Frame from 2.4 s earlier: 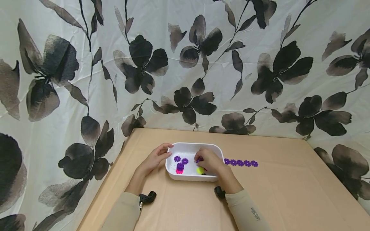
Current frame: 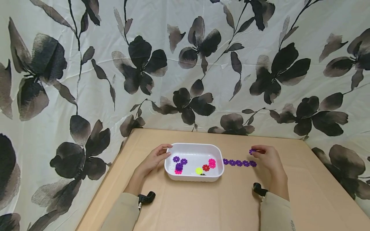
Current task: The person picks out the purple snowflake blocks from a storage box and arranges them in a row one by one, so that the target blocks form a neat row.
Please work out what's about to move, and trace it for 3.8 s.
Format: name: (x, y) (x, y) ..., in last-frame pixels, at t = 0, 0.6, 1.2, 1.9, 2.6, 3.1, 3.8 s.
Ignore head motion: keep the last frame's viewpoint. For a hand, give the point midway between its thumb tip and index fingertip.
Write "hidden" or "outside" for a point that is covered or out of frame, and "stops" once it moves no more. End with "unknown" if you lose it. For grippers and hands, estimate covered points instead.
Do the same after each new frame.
purple snowflake block: (252, 151) (258, 160) (259, 164) stops
right hand: (252, 151) (259, 160) (259, 163) (235, 147) (202, 151) (188, 157) (184, 165)

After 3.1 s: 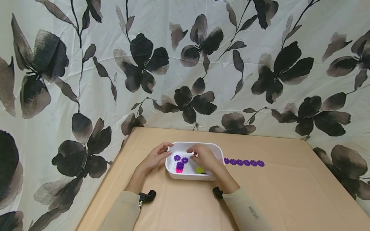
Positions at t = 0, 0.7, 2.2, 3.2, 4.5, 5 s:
purple snowflake block: (185, 160) (186, 161) (191, 160) (232, 142) (267, 152) (268, 160)
right hand: (188, 156) (184, 164) (186, 164) (231, 142) (266, 151) (268, 159)

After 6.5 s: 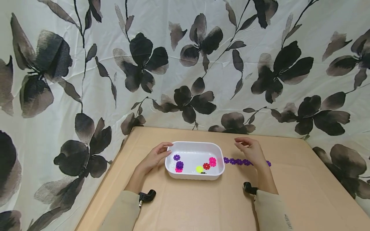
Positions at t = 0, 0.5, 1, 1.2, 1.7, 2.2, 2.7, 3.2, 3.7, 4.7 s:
purple snowflake block: (180, 165) (180, 165) (180, 165) (180, 165) (180, 165) (179, 165) (181, 163) (185, 159) (187, 156) (215, 138)
right hand: (235, 141) (214, 146) (201, 150) (196, 153) (183, 157) (176, 167) (178, 165) (182, 162) (183, 158) (214, 138)

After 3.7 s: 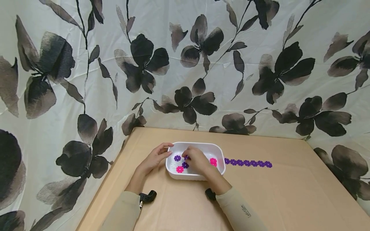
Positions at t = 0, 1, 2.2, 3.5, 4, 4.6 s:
purple snowflake block: (187, 157) (216, 139) (270, 144) (275, 163) (275, 164) hidden
right hand: (183, 160) (215, 139) (271, 143) (277, 164) (276, 164) (260, 147)

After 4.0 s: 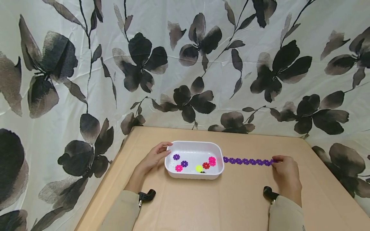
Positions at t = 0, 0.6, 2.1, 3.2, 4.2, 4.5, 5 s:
purple snowflake block: (184, 164) (184, 164) (184, 164) (186, 163) (193, 153) (208, 143) (242, 136)
right hand: (275, 162) (259, 145) (184, 154) (184, 166) (191, 155) (208, 143) (244, 135)

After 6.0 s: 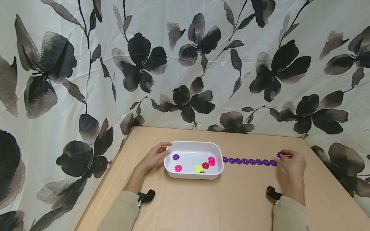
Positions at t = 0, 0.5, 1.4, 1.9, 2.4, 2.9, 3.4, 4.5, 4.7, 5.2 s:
purple snowflake block: (279, 155) (280, 160) (280, 163) stops
right hand: (282, 154) (284, 160) (276, 151) (243, 140) (213, 143) (192, 152) (177, 156) (176, 162) (178, 163) (181, 163)

